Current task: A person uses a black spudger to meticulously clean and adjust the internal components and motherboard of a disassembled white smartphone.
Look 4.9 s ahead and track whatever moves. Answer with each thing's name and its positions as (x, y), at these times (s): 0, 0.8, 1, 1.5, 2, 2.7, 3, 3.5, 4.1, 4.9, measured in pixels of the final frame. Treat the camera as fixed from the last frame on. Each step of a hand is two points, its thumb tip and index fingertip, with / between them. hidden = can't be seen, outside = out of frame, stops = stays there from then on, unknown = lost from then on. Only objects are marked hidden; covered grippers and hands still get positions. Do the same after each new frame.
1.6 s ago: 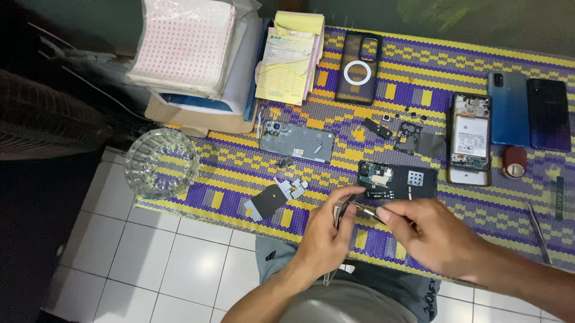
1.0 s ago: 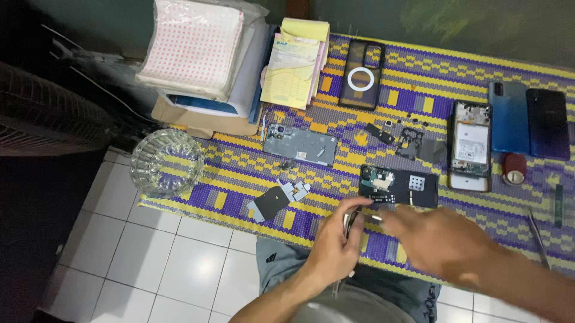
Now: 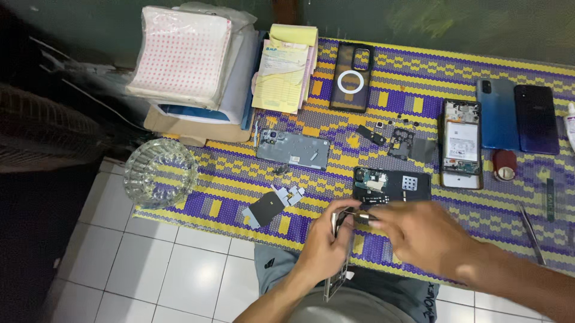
disassembled white smartphone: (338, 256) (337, 258) (333, 258) (339, 256) (338, 256) (326, 237) (323, 242) (323, 239) (348, 243) (358, 250)
black spudger tool with metal tip: (376, 220) (383, 231) (375, 226) (379, 224) (379, 224) (387, 182) (358, 162) (359, 160) (410, 236) (422, 241)
left hand: (350, 219)/(360, 206) (352, 224)/(361, 209) (348, 221)/(355, 209) (349, 218)/(357, 207) (350, 217)/(359, 207) (326, 203)/(330, 190) (321, 207)/(325, 196) (323, 205)/(328, 193) (355, 229)/(359, 189) (371, 241)/(379, 198)
right hand: (375, 226)/(373, 225) (395, 241)/(367, 219) (382, 239)/(367, 221) (373, 227)/(358, 217) (372, 219)/(394, 240) (375, 187)/(367, 164) (346, 166)/(344, 152) (345, 161)/(344, 149) (396, 238)/(398, 227) (410, 244)/(412, 228)

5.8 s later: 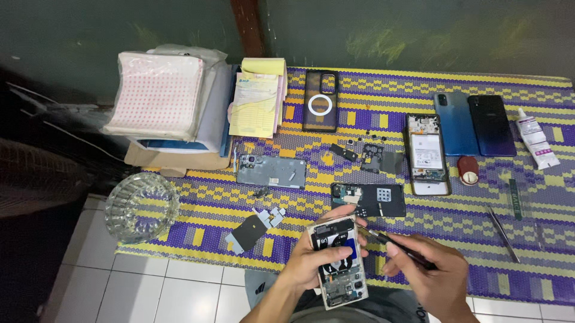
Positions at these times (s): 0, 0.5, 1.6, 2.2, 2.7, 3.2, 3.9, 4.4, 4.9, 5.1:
disassembled white smartphone: (339, 262) (339, 262) (344, 260) (348, 264) (346, 264) (346, 265) (333, 260) (331, 258) (327, 267) (321, 268)
black spudger tool with metal tip: (402, 249) (404, 250) (390, 229) (393, 228) (387, 231) (382, 227) (378, 220) (374, 224) (375, 228) (369, 230)
left hand: (349, 250)/(355, 207) (349, 251)/(355, 208) (363, 250)/(362, 200) (365, 243)/(364, 203) (362, 241)/(359, 203) (359, 244)/(357, 210) (348, 247)/(346, 202) (347, 245)/(342, 201) (342, 253)/(341, 211) (337, 253)/(333, 211)
right hand: (389, 249)/(388, 234) (392, 248)/(392, 234) (399, 246)/(378, 234) (396, 239)/(403, 236) (407, 237)/(389, 235) (397, 239)/(376, 228) (407, 235)/(376, 217) (371, 225)/(392, 248) (368, 231)/(382, 251) (361, 237)/(355, 234)

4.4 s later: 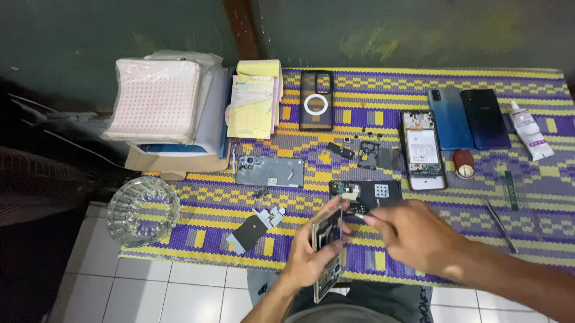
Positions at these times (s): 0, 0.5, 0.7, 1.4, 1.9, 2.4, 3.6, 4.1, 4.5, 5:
disassembled white smartphone: (328, 255) (325, 264) (319, 265) (294, 256) stops
black spudger tool with metal tip: (370, 220) (371, 225) (366, 226) (306, 169) (295, 163) (301, 159) (307, 149) (318, 180) (310, 175) (318, 175)
small silver metal piece: (290, 176) (290, 176) (290, 176) (290, 176) (288, 178) hidden (294, 153) stops
left hand: (343, 241)/(337, 198) (339, 250)/(337, 208) (334, 250)/(329, 209) (293, 239)/(298, 204) stops
right hand: (367, 221)/(388, 243) (365, 227)/(379, 247) (358, 233)/(352, 231) (293, 177)/(295, 171) (286, 177)/(289, 176) (290, 167)/(299, 175) (294, 154)/(298, 149) (311, 182)/(302, 165) (310, 180)/(299, 161) (307, 180)/(306, 169)

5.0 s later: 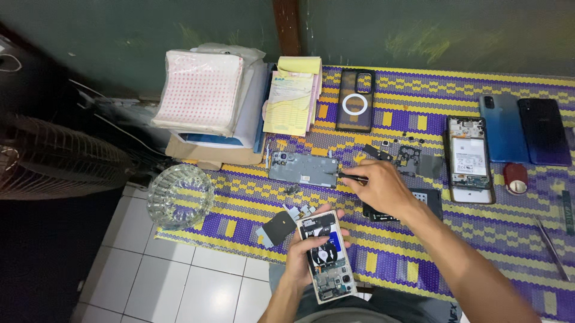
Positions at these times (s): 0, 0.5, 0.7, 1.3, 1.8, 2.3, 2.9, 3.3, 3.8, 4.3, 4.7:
disassembled white smartphone: (327, 257) (328, 257) (330, 256) (397, 262) (422, 272) (412, 266) (408, 274) (417, 294) (420, 289) (407, 272) (399, 270)
black spudger tool with metal tip: (355, 178) (356, 175) (367, 180) (451, 264) (471, 278) (463, 274) (461, 283) (462, 294) (454, 272) (436, 243) (426, 234)
left hand: (328, 239)/(330, 206) (329, 239)/(326, 201) (331, 239)/(328, 207) (410, 253)/(408, 220) (439, 255)/(444, 234) (431, 248)/(439, 232) (428, 256)/(434, 235) (430, 274)/(432, 248) (432, 254)/(443, 243) (421, 239)/(428, 228) (408, 239)/(419, 224)
right hand: (343, 182)/(342, 171) (345, 178)/(344, 169) (355, 183)/(351, 171) (436, 263)/(436, 252) (452, 277)/(455, 261) (443, 270)/(444, 259) (439, 279)/(441, 258) (450, 292)/(438, 274) (468, 290)/(452, 281) (468, 274)/(427, 252) (448, 266)/(422, 248)

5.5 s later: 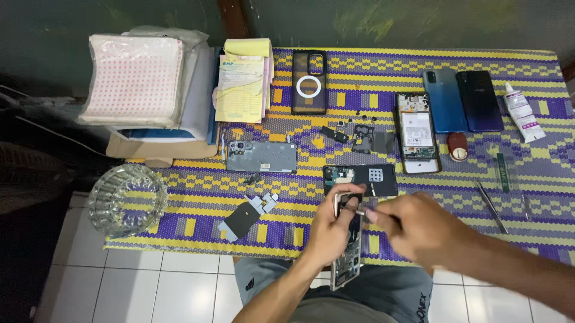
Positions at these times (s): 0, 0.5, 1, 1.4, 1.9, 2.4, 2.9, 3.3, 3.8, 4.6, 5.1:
disassembled white smartphone: (347, 241) (342, 243) (342, 246) (338, 245) (334, 244) (332, 246) (324, 255) (310, 264) (304, 255) (351, 244) (351, 244)
black spudger tool with metal tip: (380, 216) (374, 216) (372, 220) (370, 219) (361, 215) (359, 220) (344, 163) (306, 161) (314, 164) (397, 229) (395, 227)
left hand: (353, 200)/(361, 193) (350, 205)/(356, 197) (350, 206)/(357, 202) (347, 204)/(353, 201) (339, 203)/(345, 200) (336, 210)/(342, 202) (319, 208)/(331, 204) (302, 217)/(310, 200) (310, 226)/(306, 194) (363, 215)/(369, 193) (362, 214)/(371, 193)
right hand: (369, 213)/(399, 234) (383, 226)/(363, 212) (368, 223)/(373, 233) (363, 216)/(383, 233) (354, 218)/(352, 220) (348, 237)/(344, 213) (337, 171)/(328, 151) (296, 166)/(293, 156) (305, 170)/(302, 158) (382, 231)/(380, 216) (379, 231)/(376, 219)

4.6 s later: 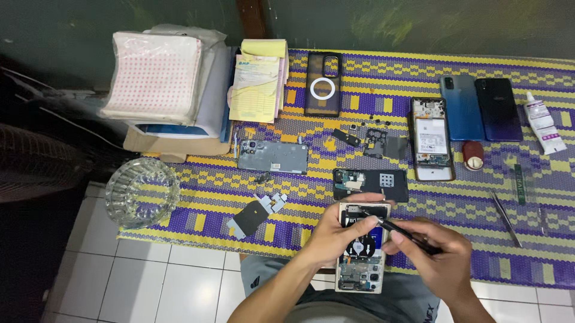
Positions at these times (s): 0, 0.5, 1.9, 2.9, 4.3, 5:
black spudger tool with metal tip: (410, 237) (408, 235) (405, 233) (395, 215) (390, 213) (398, 222)
left hand: (376, 220)/(382, 199) (375, 219)/(385, 199) (371, 212)/(380, 196) stops
right hand: (394, 238)/(392, 222) (391, 237)/(389, 225) (392, 229)/(386, 223) (403, 232)/(373, 218) (386, 221)/(394, 228) (383, 223)/(411, 243)

